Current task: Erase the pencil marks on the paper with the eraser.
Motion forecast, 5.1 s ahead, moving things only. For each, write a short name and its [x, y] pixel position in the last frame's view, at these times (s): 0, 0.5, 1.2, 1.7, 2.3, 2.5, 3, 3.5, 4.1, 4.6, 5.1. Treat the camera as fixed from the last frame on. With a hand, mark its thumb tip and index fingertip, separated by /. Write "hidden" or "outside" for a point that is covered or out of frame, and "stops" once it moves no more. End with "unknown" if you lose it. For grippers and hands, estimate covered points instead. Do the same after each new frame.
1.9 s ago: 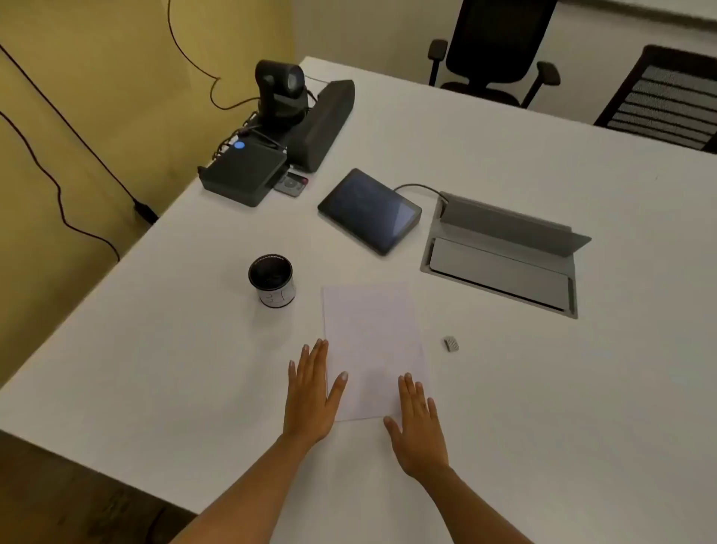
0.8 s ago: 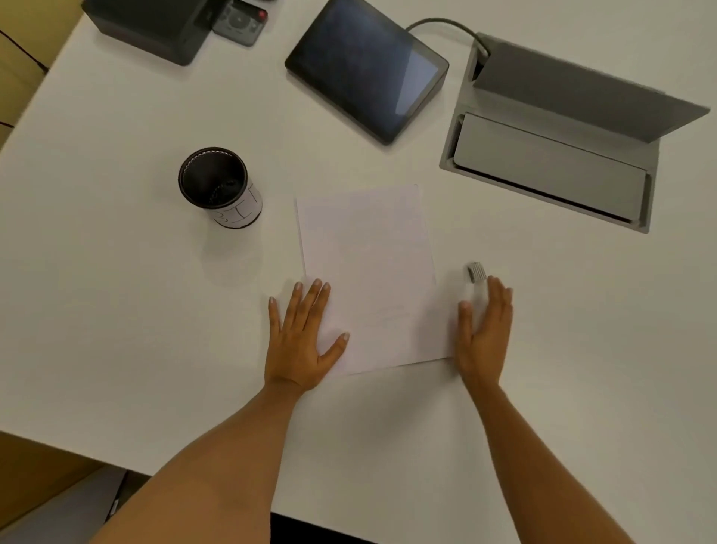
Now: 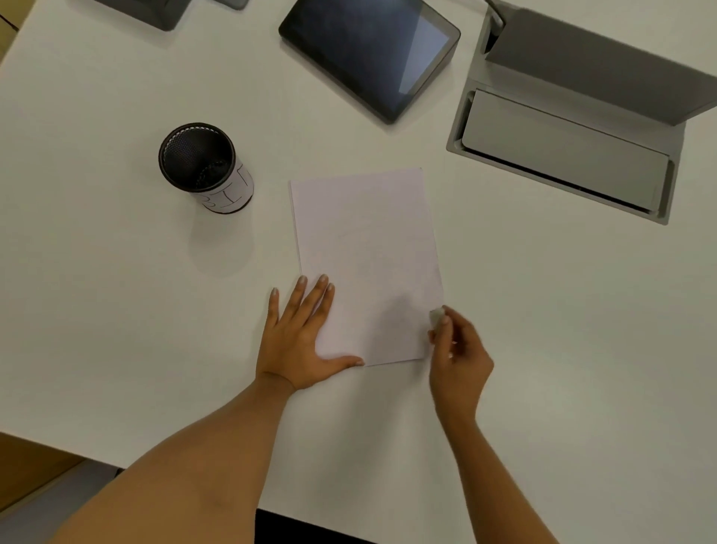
small grey-white eraser: [438, 317] [373, 354] [416, 310] [405, 315] [376, 337] [414, 303] [369, 330] [372, 330] [427, 290] [384, 311] [362, 331]
right hand: [440, 325]/[440, 313] [368, 360]/[377, 345] [407, 312]/[411, 313] [399, 316]/[402, 321] [375, 335]/[382, 343] [411, 301]/[415, 310] [364, 332]/[370, 338] [366, 330]/[370, 334] [423, 287]/[426, 295] [367, 323]/[374, 329] [356, 331]/[367, 340]

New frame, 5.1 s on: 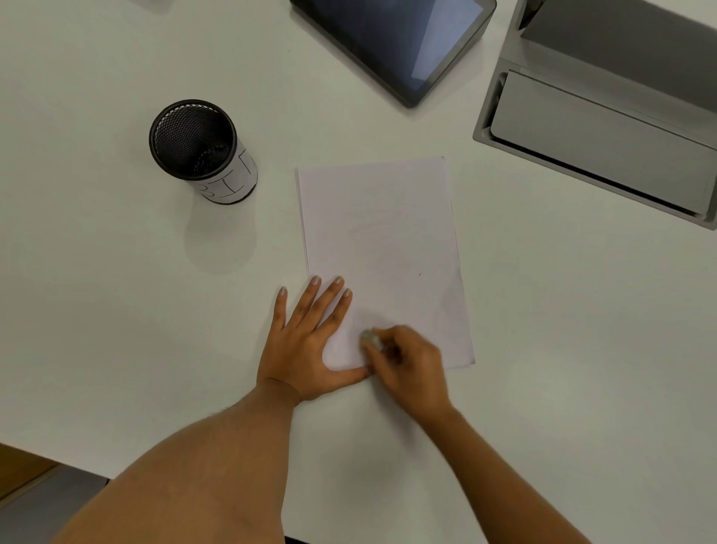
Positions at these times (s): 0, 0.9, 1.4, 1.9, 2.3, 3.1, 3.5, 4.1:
small grey-white eraser: [373, 340] [401, 300] [428, 283] [382, 308] [372, 309] [386, 307] [417, 280] [376, 331]
left hand: [371, 361]/[344, 288] [370, 361]/[344, 288] [371, 362]/[344, 288] [368, 358]/[344, 288] [366, 357]/[345, 288] [367, 351]/[331, 281] stops
right hand: [367, 339]/[378, 349] [399, 298]/[408, 308] [424, 283]/[430, 293] [368, 321]/[379, 333] [359, 322]/[370, 334] [374, 317]/[379, 309] [400, 287]/[408, 302] [386, 316]/[395, 320]

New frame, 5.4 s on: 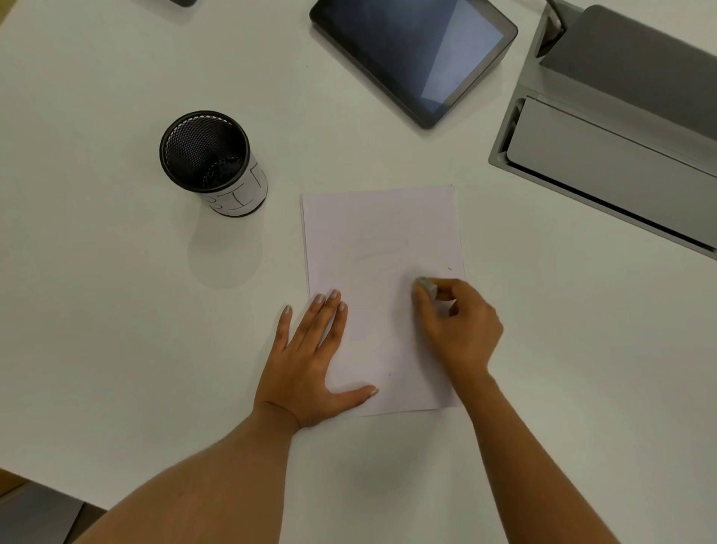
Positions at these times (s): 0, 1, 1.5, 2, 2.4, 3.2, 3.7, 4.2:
small grey-white eraser: [427, 288] [363, 334] [356, 341] [394, 293] [387, 302] [390, 314] [399, 303] [348, 326]
left hand: [372, 380]/[338, 302] [372, 379]/[340, 306] [372, 380]/[339, 306] [371, 379]/[338, 304] [372, 380]/[339, 304] [358, 359]/[335, 300] [357, 338]/[330, 266] [355, 338]/[332, 270]
right hand: [422, 285]/[428, 290] [361, 327]/[368, 337] [364, 323]/[376, 330] [392, 292]/[403, 300] [384, 301]/[395, 310] [385, 316]/[393, 312] [400, 309]/[402, 293] [351, 323]/[357, 322]

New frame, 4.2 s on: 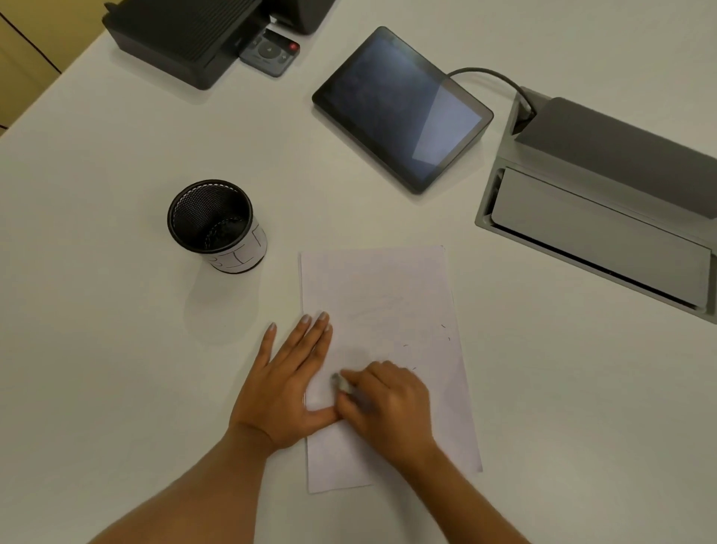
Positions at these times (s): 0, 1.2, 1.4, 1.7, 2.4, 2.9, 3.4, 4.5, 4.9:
small grey-white eraser: [342, 384] [373, 355] [416, 313] [422, 309] [364, 349] [401, 310] [432, 284] [381, 315] [381, 317]
right hand: [345, 381]/[351, 380] [375, 351]/[385, 365] [417, 310]/[422, 327] [419, 306]/[425, 319] [367, 344]/[376, 356] [404, 301]/[411, 313] [430, 280]/[434, 290] [391, 299]/[398, 312] [391, 301]/[397, 311]

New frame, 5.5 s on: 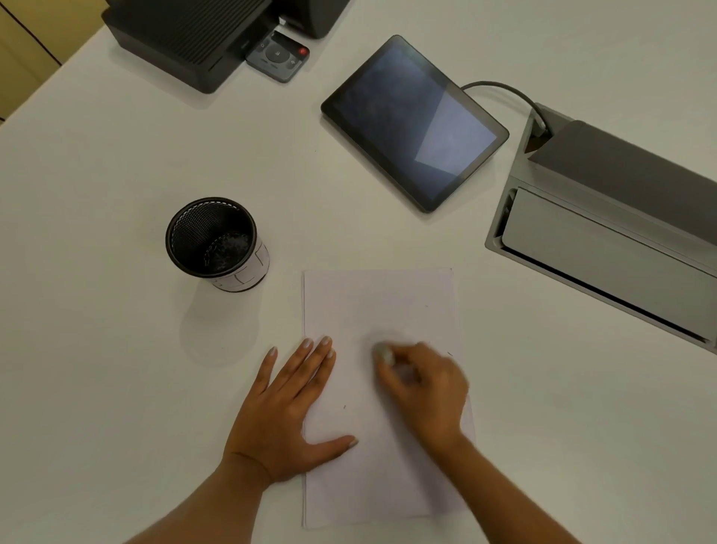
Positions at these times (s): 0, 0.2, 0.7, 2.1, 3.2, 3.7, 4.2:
small grey-white eraser: [384, 354] [425, 310] [388, 345] [399, 310] [348, 344] [405, 285] [410, 280]
right hand: [383, 352]/[386, 358] [415, 313]/[420, 320] [383, 340]/[387, 347] [394, 307]/[401, 316] [355, 324]/[363, 335] [401, 281]/[406, 293] [402, 281]/[404, 291]

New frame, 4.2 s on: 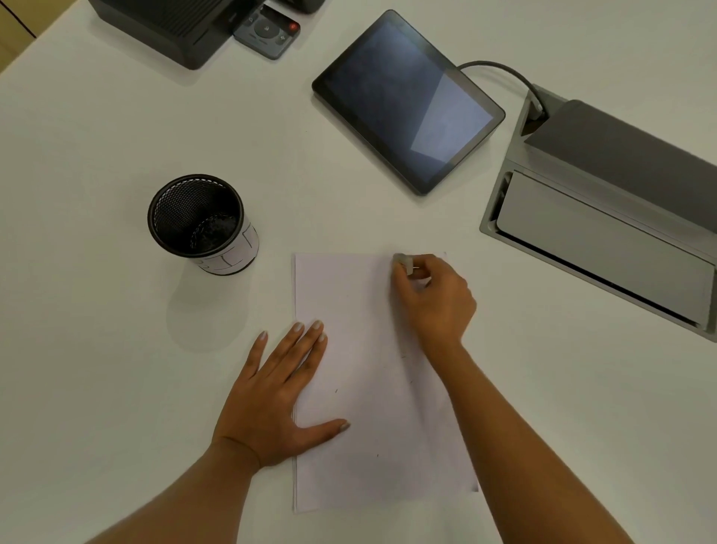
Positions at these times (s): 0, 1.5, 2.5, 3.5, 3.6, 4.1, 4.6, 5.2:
small grey-white eraser: [403, 264] [418, 296] [347, 337] [378, 321] [400, 296] [383, 327] [379, 336] [366, 377]
right hand: [394, 264]/[397, 275] [416, 293]/[421, 304] [342, 336]/[345, 335] [374, 315]/[381, 324] [392, 296]/[396, 304] [388, 320]/[390, 327] [367, 343]/[371, 349] [375, 363]/[383, 371]

